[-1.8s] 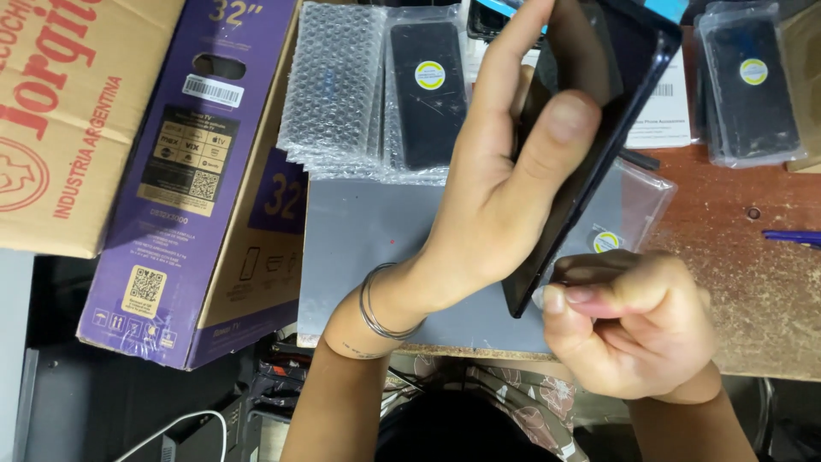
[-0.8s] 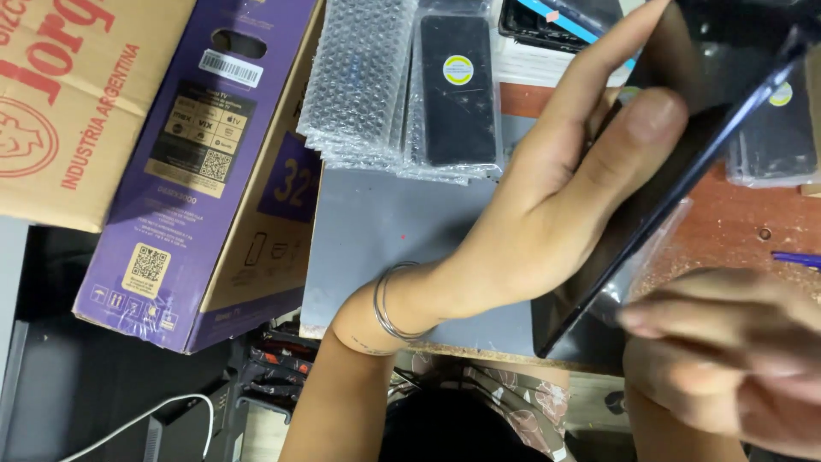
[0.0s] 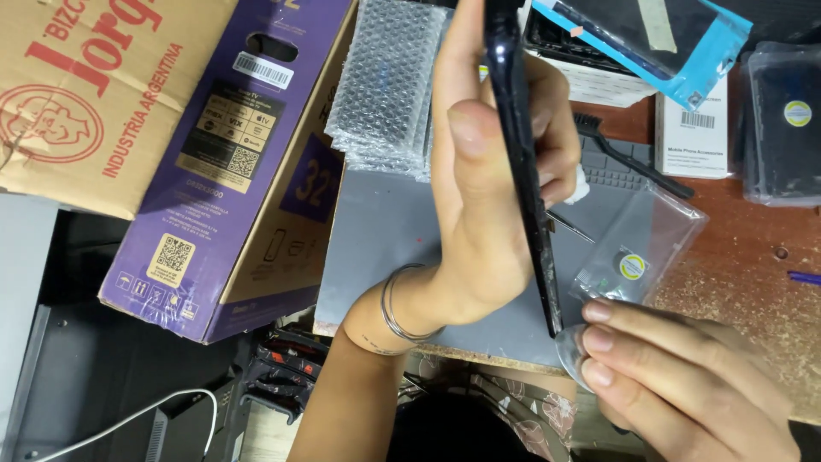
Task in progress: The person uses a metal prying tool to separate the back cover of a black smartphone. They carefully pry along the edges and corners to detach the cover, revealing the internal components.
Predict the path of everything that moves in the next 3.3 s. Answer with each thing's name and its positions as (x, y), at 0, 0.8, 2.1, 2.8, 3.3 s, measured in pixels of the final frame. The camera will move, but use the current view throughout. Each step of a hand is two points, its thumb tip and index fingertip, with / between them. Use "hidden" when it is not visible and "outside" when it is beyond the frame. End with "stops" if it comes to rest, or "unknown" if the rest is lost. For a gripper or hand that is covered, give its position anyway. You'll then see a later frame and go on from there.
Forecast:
black smartphone: (523, 160) (513, 182) (403, 423) (488, 335) (476, 306)
small round metal prying tool: (576, 355) (607, 306) outside hidden hidden
left hand: (478, 127)/outside (455, 162)/(529, 116) (349, 426)/(384, 301) (451, 350)/(470, 323) (498, 367)/(493, 297)
right hand: (588, 389)/(586, 364) (615, 312)/(638, 314) outside (542, 306)/(536, 295) (532, 278)/(528, 278)

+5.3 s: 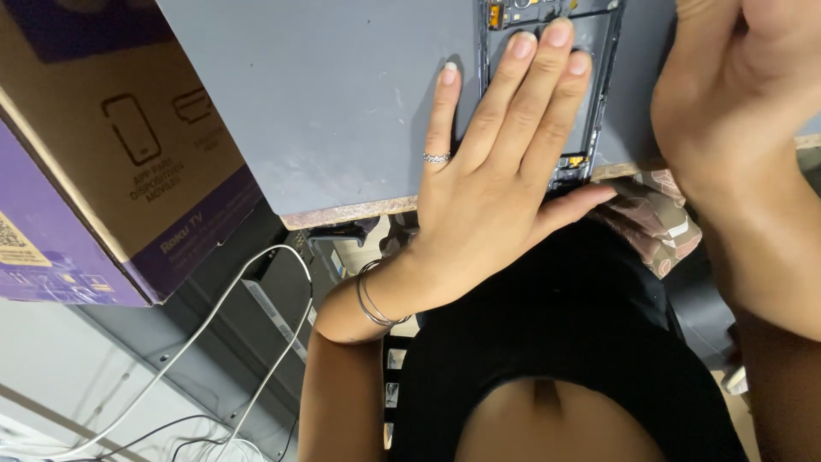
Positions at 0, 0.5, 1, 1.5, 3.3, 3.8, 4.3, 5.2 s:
black smartphone: (545, 83) (549, 82) (578, 74) (570, 62) (570, 71) (565, 73) (571, 64) (645, 158)
left hand: (626, 176)/(579, 57) (630, 167)/(583, 48) (661, 174)/(614, 43) (657, 163)/(604, 37) (630, 139)/(596, 34) (633, 133)/(598, 32) (644, 157)/(599, 31) (662, 164)/(567, 107)

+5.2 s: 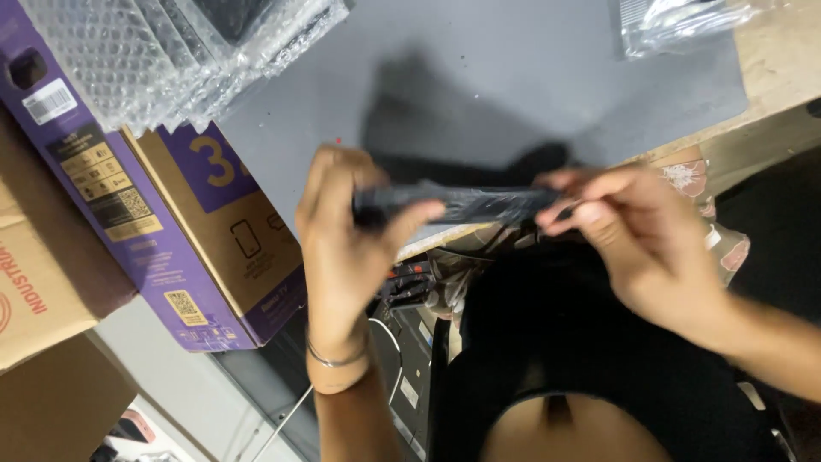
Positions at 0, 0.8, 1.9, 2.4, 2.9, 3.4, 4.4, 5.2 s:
black smartphone: (455, 205) (500, 212) (504, 218) (504, 218) (511, 217) (509, 218) stops
small round metal prying tool: (567, 210) (489, 302) (501, 254) (487, 274) (488, 293) (488, 292) (498, 286) hidden
left hand: (439, 209)/(381, 194) (472, 267)/(467, 232) (487, 268)/(477, 235) (485, 269)/(475, 234) (502, 282)/(481, 237) (499, 289)/(479, 237) (497, 276)/(479, 237) (486, 265)/(477, 234)
right hand: (583, 216)/(579, 206) (521, 310)/(514, 289) (526, 260)/(529, 226) (521, 282)/(517, 252) (523, 299)/(528, 271) (526, 295)/(527, 266) (522, 293)/(521, 275) (521, 248)/(555, 275)

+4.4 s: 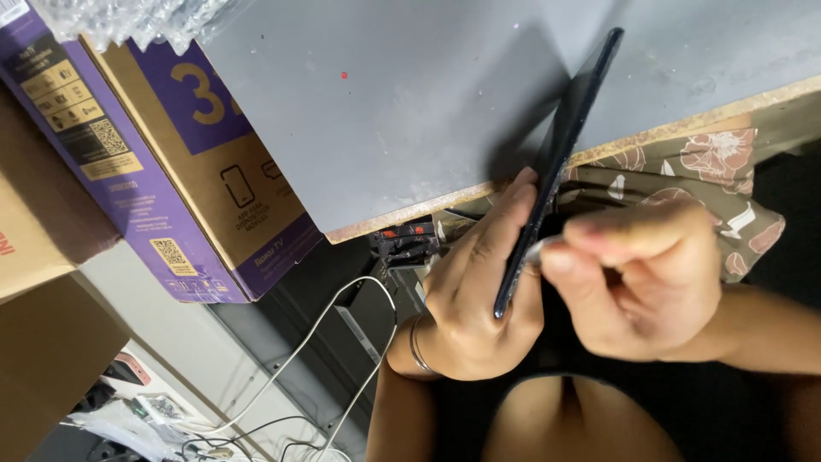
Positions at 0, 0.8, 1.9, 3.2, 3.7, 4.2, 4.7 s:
black smartphone: (558, 171) (553, 169) (552, 170) (525, 173) (535, 159) stops
small round metal prying tool: (543, 249) hidden (556, 218) outside outside hidden hidden
metal tweezers: hidden hidden hidden hidden (638, 285) (626, 288) (624, 296)
left hand: (536, 237)/(518, 189) (524, 223)/(517, 185) (528, 228)/(517, 184) (492, 223)/(481, 178) (505, 216)/(490, 170) (502, 211)/(496, 164) (499, 205)/(495, 167)
right hand: (556, 260)/(562, 238) (559, 207)/(595, 241) (557, 221)/(578, 205) outside (583, 291)/(627, 265) (583, 279)/(625, 268) (584, 292)/(623, 275)

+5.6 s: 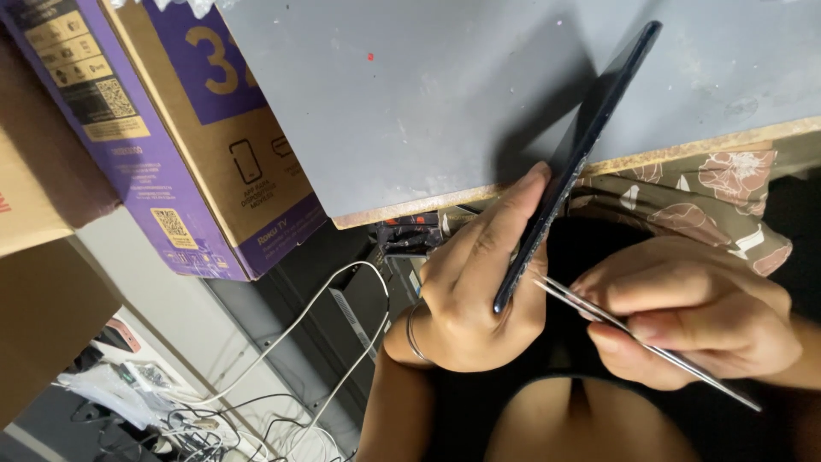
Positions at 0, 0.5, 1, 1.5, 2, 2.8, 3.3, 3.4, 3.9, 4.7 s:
black smartphone: (577, 166) (572, 167) (565, 165) (558, 162) (553, 160) (549, 157) (557, 156) (560, 161) (552, 159) (564, 166)
metal tweezers: (644, 341) (630, 327) (610, 328) (601, 329) (594, 308) (586, 290) (596, 292) (607, 295) (596, 303) (636, 303)
left hand: (523, 230)/(528, 181) (530, 230)/(529, 179) (527, 226)/(523, 180) (524, 225)/(518, 180) (518, 224)/(516, 180) (523, 222)/(511, 177) (524, 222)/(517, 179) (526, 223)/(518, 182) (524, 225)/(515, 181) (523, 226)/(526, 187)
right hand: (594, 330)/(650, 326) (584, 303)/(627, 318) (572, 320)/(611, 314) (563, 323)/(603, 315) (565, 309)/(594, 304) (552, 281)/(590, 283) (569, 286)/(589, 276) (572, 288)/(610, 286) (554, 292)/(601, 291) (575, 307)/(587, 279)

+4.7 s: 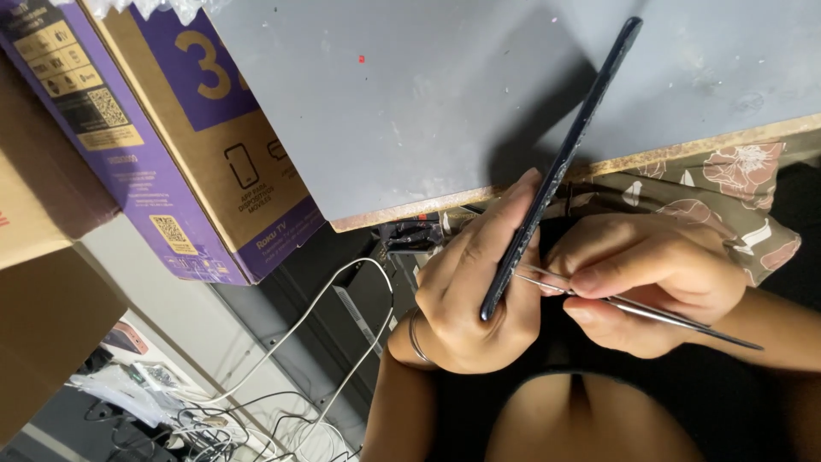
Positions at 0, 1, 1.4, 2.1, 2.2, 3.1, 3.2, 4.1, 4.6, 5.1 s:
black smartphone: (561, 168) (557, 161) (556, 157) (547, 157) (547, 156) (552, 158) (554, 159) (549, 152) (562, 159) (567, 154)
metal tweezers: (636, 308) (599, 314) (609, 315) (579, 303) (576, 302) (596, 311) (594, 310) (576, 288) (623, 302) (632, 311)
right hand: (574, 311)/(586, 283) (548, 294)/(569, 298) (579, 308)/(573, 283) (531, 290)/(550, 284) (533, 290)/(546, 282) (553, 302)/(569, 286) (543, 301)/(563, 284) (543, 281)/(559, 273) (555, 294)/(582, 270) (562, 283)/(576, 271)

